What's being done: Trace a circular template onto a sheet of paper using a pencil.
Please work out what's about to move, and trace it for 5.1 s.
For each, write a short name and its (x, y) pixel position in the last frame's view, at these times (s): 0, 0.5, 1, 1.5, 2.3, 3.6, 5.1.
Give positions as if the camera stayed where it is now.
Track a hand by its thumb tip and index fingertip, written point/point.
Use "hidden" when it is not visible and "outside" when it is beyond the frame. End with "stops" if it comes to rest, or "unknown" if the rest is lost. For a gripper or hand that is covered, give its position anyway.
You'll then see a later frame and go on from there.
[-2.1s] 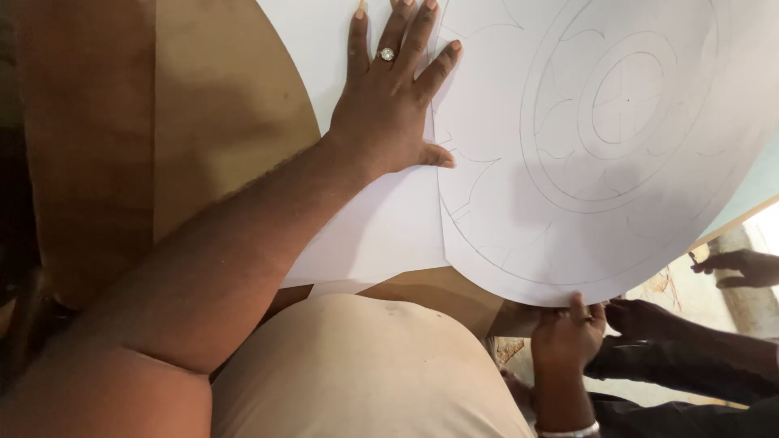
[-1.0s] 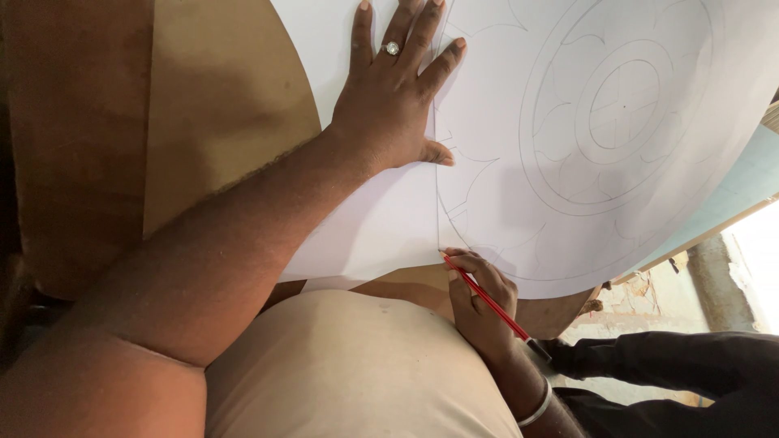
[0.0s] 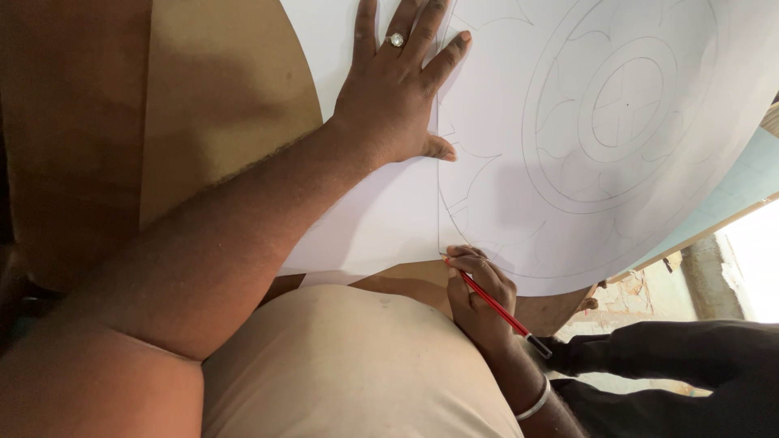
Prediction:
red pencil with black end: (497, 307) (505, 308) (495, 298) (499, 211) (501, 175) (536, 96) outside
right hand: (454, 266)/(451, 260) (462, 273)/(460, 269) (453, 263)/(453, 254) (456, 172)/(458, 165) (459, 134)/(461, 127) (489, 59)/(488, 51) outside

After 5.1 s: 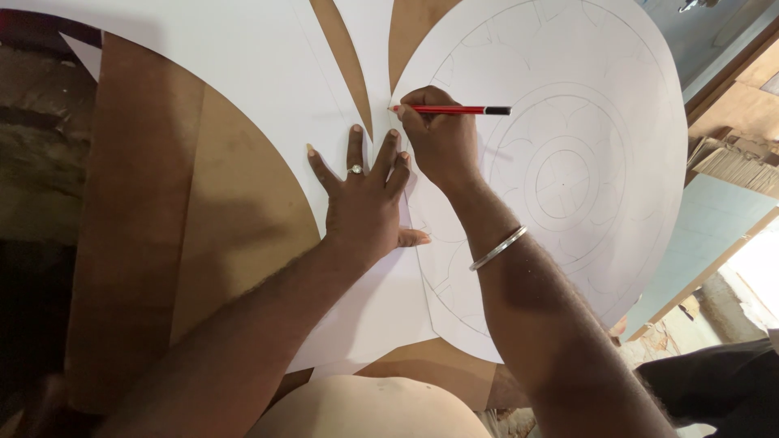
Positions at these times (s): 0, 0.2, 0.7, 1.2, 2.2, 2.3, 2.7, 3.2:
round paper template with floral drawing: (564, 185) (564, 185) (564, 185) (555, 192) (560, 216) (560, 222) (554, 233) (562, 246)
red pencil with black end: (449, 109) (450, 108) (458, 112) (614, 326) (651, 384) (656, 386) (653, 389) (659, 396)
narrow hourglass-shaped white paper offcut: (382, 124) (382, 124) (382, 124) (382, 124) (382, 124) (382, 124) (383, 133) (388, 160)
left hand: (423, 244)/(400, 154) (424, 245)/(401, 154) (425, 243)/(401, 154) (417, 251)/(397, 161) (418, 231)/(403, 167) (414, 222)/(405, 168) (422, 192)/(398, 147) (476, 209)/(462, 202)
right hand: (403, 107)/(405, 108) (406, 105)/(407, 105) (417, 99)/(415, 92) (605, 316)/(608, 319) (619, 355)/(609, 344) (617, 353)/(608, 343) (611, 360)/(607, 351) (616, 368)/(614, 359)

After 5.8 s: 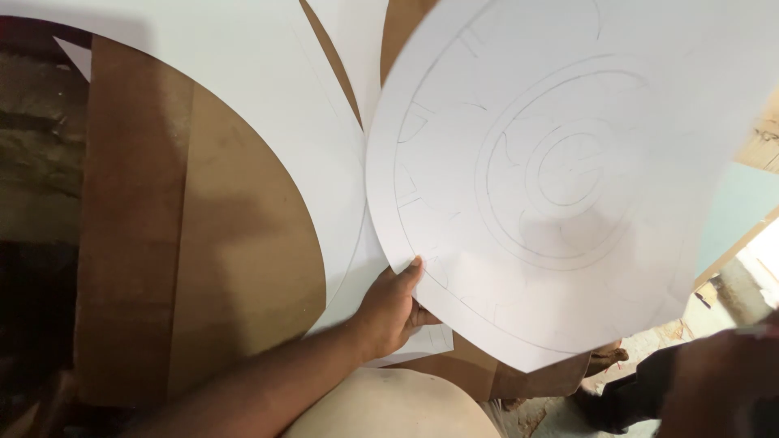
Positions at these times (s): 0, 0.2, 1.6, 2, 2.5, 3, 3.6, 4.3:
round paper template with floral drawing: (570, 170) (561, 174) (571, 160) (577, 162) (585, 150) (585, 137) (590, 149) (587, 163)
red pencil with black end: hidden hidden (593, 366) (591, 366) (593, 352) (581, 336) (563, 338) (545, 352)
narrow hourglass-shaped white paper offcut: (369, 116) (369, 116) (369, 116) (370, 168) (390, 126) (395, 111) stops
left hand: (418, 258)/(440, 266) (416, 253)/(434, 258) (401, 310)/(387, 243) (375, 313)/(363, 249) (378, 220)/(378, 171) (397, 192)/(404, 155) (424, 230)/(412, 150) (419, 234)/(407, 149)

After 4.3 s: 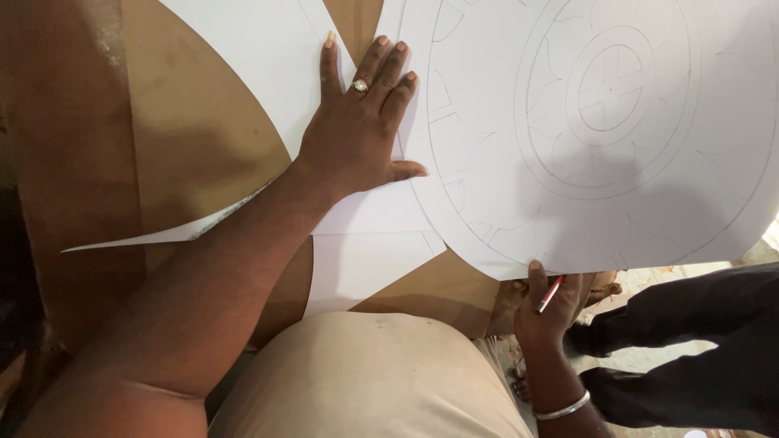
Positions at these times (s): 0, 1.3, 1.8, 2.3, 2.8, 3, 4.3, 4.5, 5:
red pencil with black end: (551, 293) (543, 289) (543, 289) (543, 290) (545, 287) (549, 287) (556, 294) (526, 289) (467, 267)
left hand: (423, 175)/(408, 75) (420, 178)/(399, 76) (420, 182)/(397, 81) (419, 184)/(396, 83) stops
right hand: (533, 263)/(548, 253) (528, 261)/(546, 253) (530, 261)/(545, 253) (529, 260)/(543, 252) (529, 260)/(547, 252) (530, 259)/(551, 249) (548, 274)/(577, 276) (522, 267)/(538, 257) (451, 251)/(464, 231)

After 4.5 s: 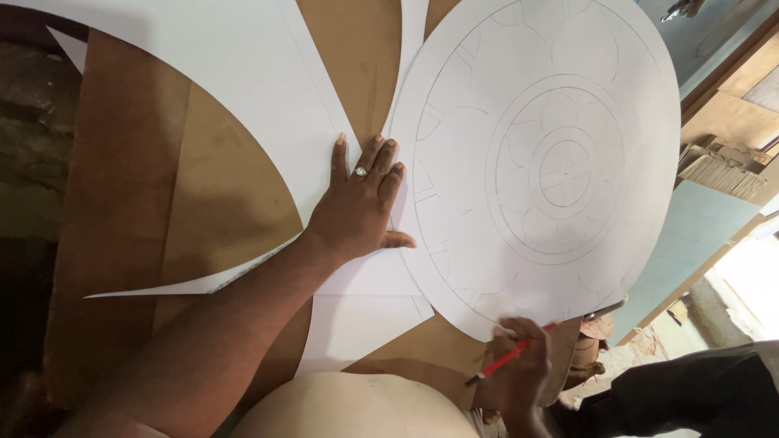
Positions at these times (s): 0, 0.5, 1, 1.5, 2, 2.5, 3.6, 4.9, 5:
red pencil with black end: (511, 354) (455, 329) (455, 328) (454, 331) (455, 332) (455, 331) (452, 332) (513, 262) (503, 229)
left hand: (413, 248)/(394, 165) (413, 248)/(393, 167) (412, 248)/(392, 166) (410, 244)/(394, 188) (410, 254)/(398, 196) (414, 258)/(396, 196) (414, 265)/(395, 195) stops
right hand: (506, 333)/(521, 322) (441, 314)/(452, 295) (439, 313)/(449, 296) (441, 313)/(446, 299) (442, 315)/(448, 300) (444, 314)/(447, 299) (441, 313)/(447, 298) (482, 240)/(468, 227) (463, 209)/(453, 203)

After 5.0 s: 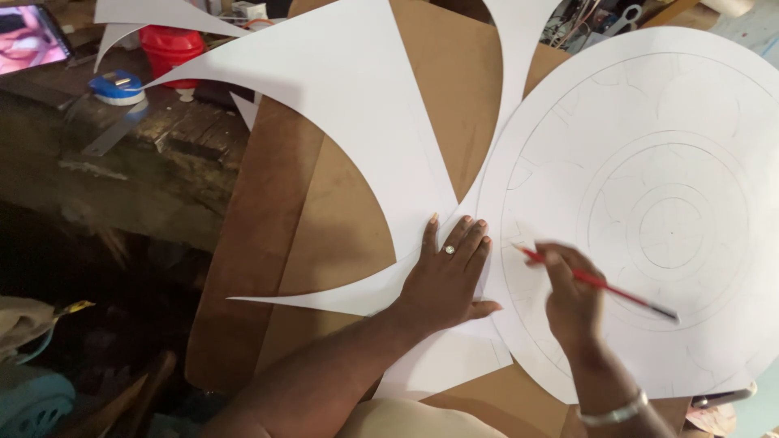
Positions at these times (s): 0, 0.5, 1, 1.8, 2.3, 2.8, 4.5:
red pencil with black end: (596, 282) (553, 212) (548, 212) (546, 213) (565, 231) (567, 344) hidden
narrow hourglass-shaped white paper offcut: (473, 192) (473, 192) (473, 192) (473, 192) (473, 192) (473, 192) (501, 203)
left hand: (497, 309)/(482, 239) (492, 310)/(480, 238) (494, 312)/(482, 239) (495, 311)/(483, 238) (496, 311)/(483, 239) (498, 310)/(482, 238) (484, 292)/(460, 220)
right hand: (550, 257)/(540, 249) (519, 194)/(510, 190) (516, 194)/(508, 191) (514, 193)/(508, 189) (534, 207)/(528, 198) (552, 324)/(557, 306) unknown

